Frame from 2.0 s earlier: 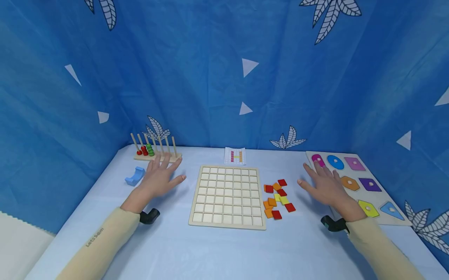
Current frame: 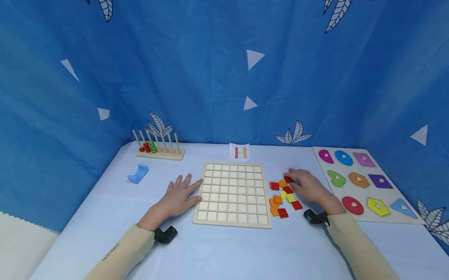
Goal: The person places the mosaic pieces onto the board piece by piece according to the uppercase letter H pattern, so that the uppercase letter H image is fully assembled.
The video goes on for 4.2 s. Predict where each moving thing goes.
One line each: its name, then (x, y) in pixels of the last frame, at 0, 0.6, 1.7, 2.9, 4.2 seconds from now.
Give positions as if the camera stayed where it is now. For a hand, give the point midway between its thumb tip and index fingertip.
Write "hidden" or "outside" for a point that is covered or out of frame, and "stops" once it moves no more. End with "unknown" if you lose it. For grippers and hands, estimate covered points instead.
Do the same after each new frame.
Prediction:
red square mosaic tile: (288, 180) (289, 179) (290, 178) (279, 173) (248, 171)
right hand: (287, 181) (289, 181) (289, 180) (278, 176) (245, 174)

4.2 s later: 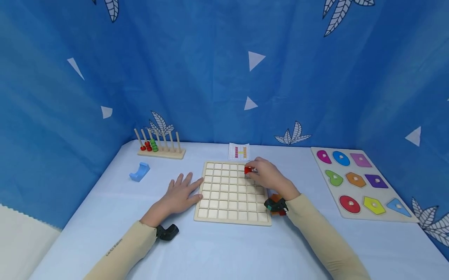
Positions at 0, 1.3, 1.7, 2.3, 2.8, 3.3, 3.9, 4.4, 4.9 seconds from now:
red square mosaic tile: (248, 170) (229, 169) (226, 171) stops
right hand: (245, 172) (225, 172) (223, 173) (223, 175) (223, 175) (224, 176) (225, 173) (252, 171) (272, 176)

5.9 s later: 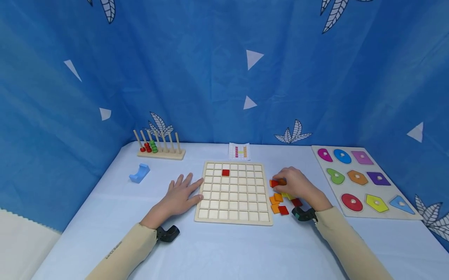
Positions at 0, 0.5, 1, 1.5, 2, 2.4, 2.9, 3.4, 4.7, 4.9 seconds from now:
red square mosaic tile: (274, 184) (274, 183) (275, 183) (275, 183) (264, 178) (247, 175) (234, 176) (228, 176) (225, 179) (225, 179)
right hand: (273, 186) (274, 186) (274, 187) (274, 186) (263, 182) (245, 178) (231, 178) (225, 179) (223, 183) (223, 182)

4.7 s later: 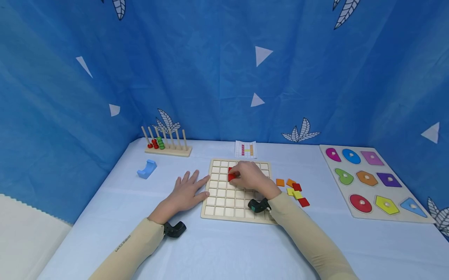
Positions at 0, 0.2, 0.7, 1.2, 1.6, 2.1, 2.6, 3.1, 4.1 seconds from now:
right hand: (229, 180) (229, 180) (229, 180) (229, 180) (230, 179) (230, 179) (230, 179) (236, 178) (286, 183)

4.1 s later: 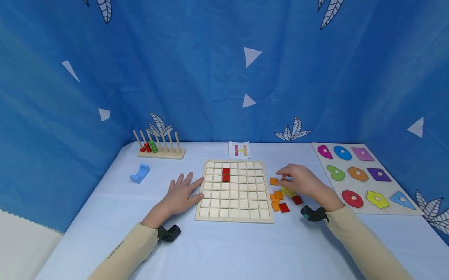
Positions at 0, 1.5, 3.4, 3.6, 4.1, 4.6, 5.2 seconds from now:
red square mosaic tile: hidden (289, 184) (292, 182) (292, 182) (291, 182) (266, 175) (240, 179)
right hand: (278, 182) (290, 187) (292, 185) (292, 185) (289, 185) (265, 179) (237, 182)

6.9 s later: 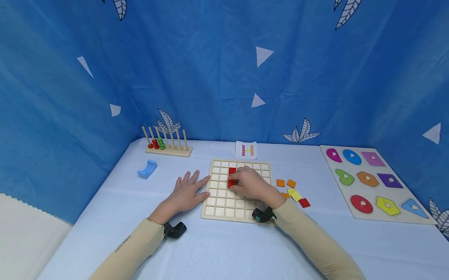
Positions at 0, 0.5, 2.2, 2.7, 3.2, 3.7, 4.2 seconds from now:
right hand: (228, 186) (228, 188) (231, 187) (234, 183) (245, 182) (271, 187) (286, 196)

